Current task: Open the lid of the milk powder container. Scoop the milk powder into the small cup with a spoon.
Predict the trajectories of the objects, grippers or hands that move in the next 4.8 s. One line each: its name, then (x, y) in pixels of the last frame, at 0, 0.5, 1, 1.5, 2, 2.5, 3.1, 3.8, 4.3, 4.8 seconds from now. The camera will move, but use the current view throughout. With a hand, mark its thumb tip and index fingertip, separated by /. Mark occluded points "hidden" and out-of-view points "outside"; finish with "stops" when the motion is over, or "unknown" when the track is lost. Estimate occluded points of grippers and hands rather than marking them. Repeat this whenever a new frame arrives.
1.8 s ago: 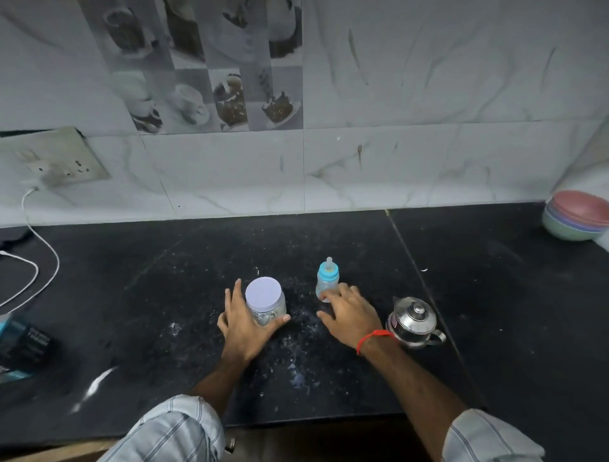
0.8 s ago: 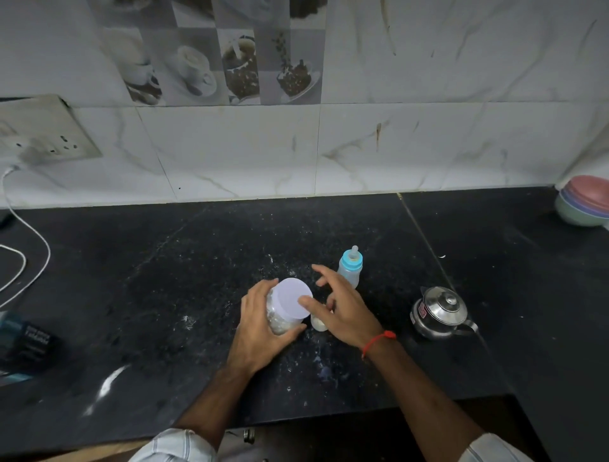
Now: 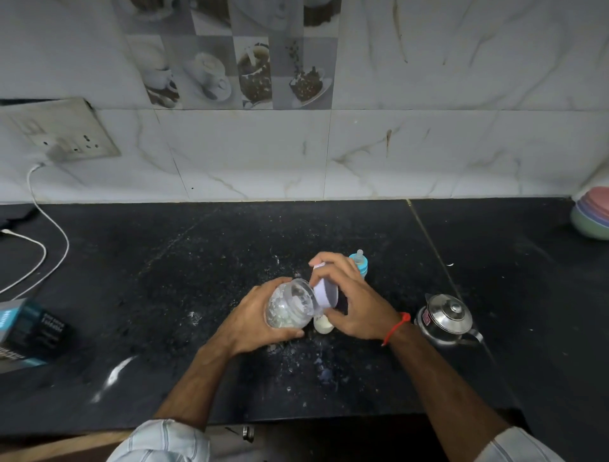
clear milk powder jar: (288, 305) (257, 291) (271, 299) (294, 303) (290, 301) (293, 303) (271, 293) (268, 297) stops
lavender jar lid: (324, 288) (285, 350) (293, 355) stops
small pale green scoop: hidden (257, 290) (271, 295) hidden hidden hidden (322, 285) (330, 315) (330, 312) (330, 293)
left hand: (304, 335)/(293, 278) (273, 315)/(246, 263) (288, 323)/(265, 270) (311, 329)/(293, 274) (312, 330)/(290, 271) (314, 332)/(292, 273) (291, 316)/(255, 268) (288, 318)/(254, 272) (287, 321)/(253, 274) (290, 324)/(255, 276)
right hand: (325, 312)/(311, 283) (279, 369)/(292, 353) (300, 304)/(293, 299) (308, 318)/(300, 323) (306, 303)/(307, 300) (303, 310)/(300, 309) (342, 291)/(342, 286) (343, 329)/(344, 325) (346, 326)/(344, 324) (346, 302)/(348, 301)

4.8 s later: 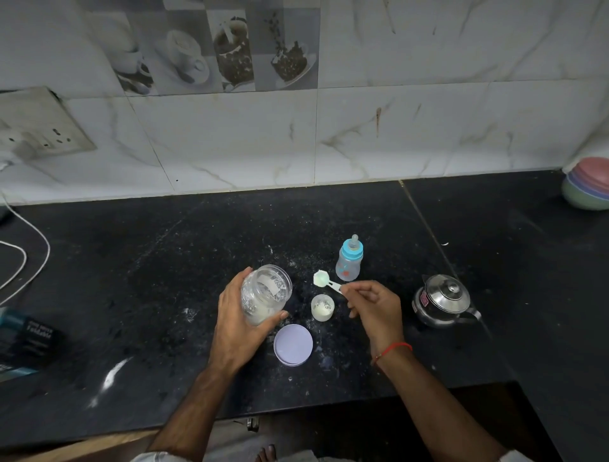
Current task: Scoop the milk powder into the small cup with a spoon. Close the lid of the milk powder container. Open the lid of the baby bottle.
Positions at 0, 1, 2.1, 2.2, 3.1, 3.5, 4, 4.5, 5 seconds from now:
clear milk powder jar: (265, 293) (249, 300) (245, 319) (246, 319) (259, 319) stops
lavender jar lid: (293, 345) (288, 346) (253, 295) stops
clear baby bottle: (348, 268) (348, 268) (348, 268) (348, 268) (348, 266) (338, 282) (333, 308) (316, 297) (311, 300)
blue bottle cap with nipple: (353, 248) (353, 248) (353, 248) (353, 248) (353, 247) (342, 255) (350, 282) (339, 278) (338, 286)
left hand: (287, 316)/(249, 269) (272, 315)/(239, 287) (270, 326)/(246, 290) (269, 327)/(246, 290) (308, 301)/(291, 261) (353, 286)/(336, 272) (340, 327)/(349, 281) (330, 314)/(315, 292) (317, 326)/(308, 300)
right hand: (343, 289)/(346, 288) (290, 371)/(276, 326) (252, 315)/(255, 278) (250, 316)/(256, 279) (339, 259)/(351, 245) (323, 270)/(334, 248) (340, 302)/(317, 262) (329, 294)/(317, 252) (325, 301)/(313, 272)

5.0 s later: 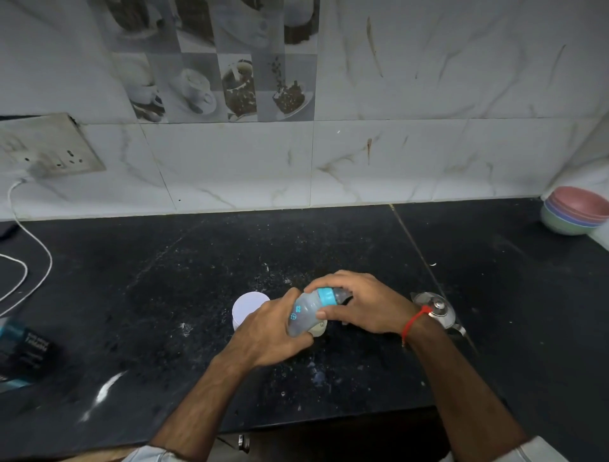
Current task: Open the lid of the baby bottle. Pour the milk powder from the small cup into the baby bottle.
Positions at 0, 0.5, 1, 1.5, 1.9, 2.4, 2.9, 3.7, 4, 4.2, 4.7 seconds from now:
small translucent cup: (319, 328) (319, 328) (319, 328) (315, 320) (338, 300) (352, 288) (348, 282) (350, 276) stops
clear baby bottle: (304, 312) (269, 293) (275, 299) (275, 298) (291, 305) (330, 314) (331, 311) stops
blue bottle cap with nipple: (329, 296) (324, 351) (316, 356) (323, 358) stops
left hand: (310, 337)/(301, 313) (291, 305)/(267, 273) (295, 310)/(273, 279) (297, 309)/(275, 277) (309, 317)/(292, 284) (341, 329)/(331, 294) (345, 325)/(334, 289) stops
right hand: (318, 312)/(307, 286) (314, 368)/(315, 330) (309, 352)/(321, 334) (316, 331)/(318, 311) (331, 316)/(334, 285) (357, 301)/(342, 275) (349, 301)/(333, 271) (358, 292)/(334, 272) (362, 293)/(336, 276) (364, 291)/(337, 276) (358, 291)/(337, 272)

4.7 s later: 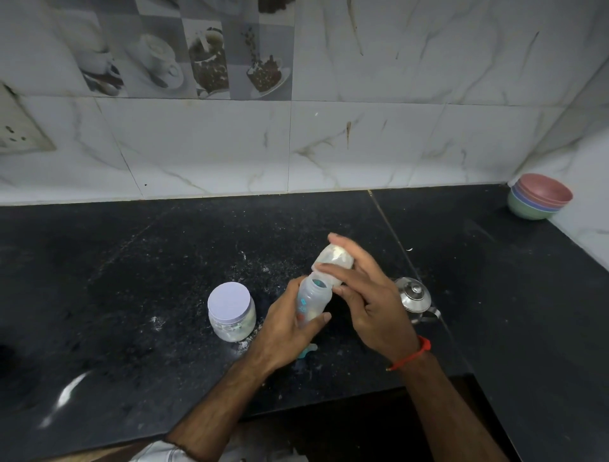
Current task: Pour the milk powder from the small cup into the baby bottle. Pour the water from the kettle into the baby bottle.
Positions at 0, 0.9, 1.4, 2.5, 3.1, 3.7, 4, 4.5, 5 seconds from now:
small translucent cup: (333, 263) (304, 296) (290, 302) hidden (289, 304) stops
clear baby bottle: (313, 298) (266, 294) (262, 304) (317, 296) (344, 305) (356, 310) (355, 312) (350, 315) (350, 319)
small steel and glass kettle: (413, 298) (413, 298) (413, 298) (413, 300) (446, 299) (472, 290) (455, 291) (438, 293) (430, 297)
left hand: (327, 314)/(314, 277) (286, 303)/(266, 273) (277, 312)/(262, 281) (334, 310)/(320, 277) (359, 318)/(348, 285) (369, 324)/(358, 292) (368, 326)/(361, 294) (364, 329)/(355, 296) (364, 334)/(355, 298)
right hand: (339, 280)/(318, 261) (298, 313)/(303, 287) (286, 318)/(294, 284) (424, 301)/(423, 311) (434, 298)/(434, 298) (424, 279)/(451, 293) (408, 279)/(439, 291) (397, 278)/(428, 290) (391, 278)/(419, 289)

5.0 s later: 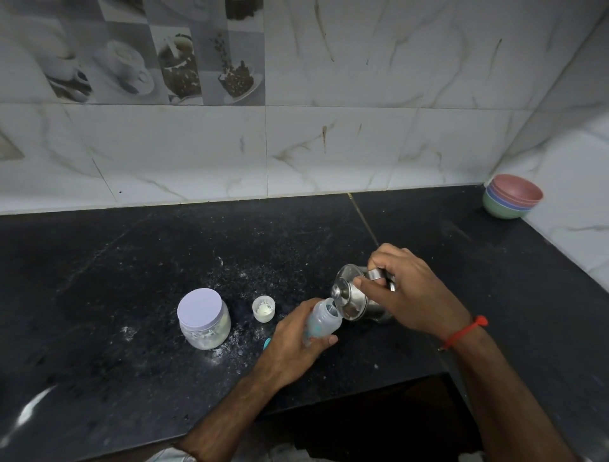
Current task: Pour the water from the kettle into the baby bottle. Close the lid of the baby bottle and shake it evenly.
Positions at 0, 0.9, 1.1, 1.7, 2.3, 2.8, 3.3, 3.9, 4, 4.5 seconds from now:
clear baby bottle: (322, 321) (322, 327) (323, 328) (324, 330) (323, 329) (325, 318) (316, 279) (251, 268) (249, 271) (252, 279)
small steel and glass kettle: (360, 292) (365, 295) (368, 294) (369, 293) (367, 287) (370, 283) (379, 270) (369, 302) (369, 303) (354, 308)
left hand: (335, 336)/(327, 300) (334, 342)/(327, 308) (335, 344)/(328, 311) (336, 346)/(328, 312) (335, 346)/(327, 312) (339, 333)/(331, 299) (330, 294)/(318, 264) (269, 280)/(245, 254) (268, 283)/(244, 257) (273, 291)/(249, 263)
right hand: (355, 279)/(382, 289) (356, 277)/(384, 289) (356, 277)/(384, 289) (358, 279)/(385, 290) (356, 279)/(384, 288) (362, 277)/(390, 287) (392, 267)/(402, 282) (391, 304)/(391, 311) (396, 305)/(403, 303) (268, 368)/(264, 335)

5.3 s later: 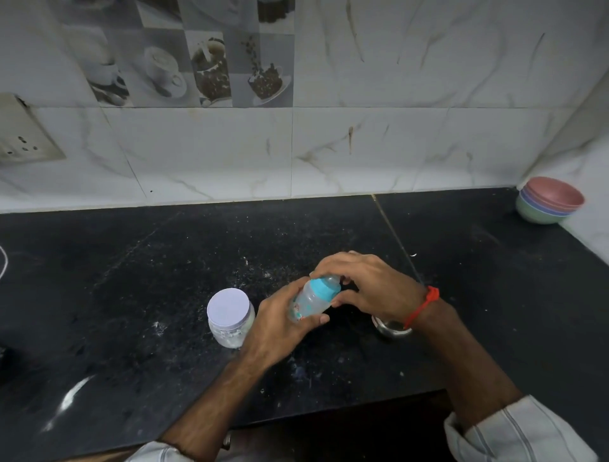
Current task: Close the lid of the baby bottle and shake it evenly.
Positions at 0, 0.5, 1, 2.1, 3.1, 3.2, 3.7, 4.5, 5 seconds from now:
clear baby bottle: (308, 301) (322, 292) (329, 288) (348, 278) (338, 284) (339, 282) (378, 240) (384, 237) (384, 243)
blue bottle cap with nipple: (325, 287) (343, 275) (351, 265) (379, 262) (365, 248) (366, 246) (429, 223) (443, 221) (452, 224)
left hand: (327, 318)/(311, 277) (344, 310)/(332, 267) (354, 300)/(345, 262) (354, 292)/(354, 254) (320, 245)/(341, 236) (311, 242)/(331, 230) (286, 238)/(303, 226) (303, 246)/(315, 235) (301, 248)/(317, 237)
right hand: (332, 298)/(311, 270) (339, 239)/(359, 278) (327, 279)/(343, 235) (346, 247)/(368, 231) (332, 270)/(363, 215) (334, 269)/(370, 213) (371, 244)/(433, 208) (380, 238)/(446, 201) (383, 244)/(453, 205)

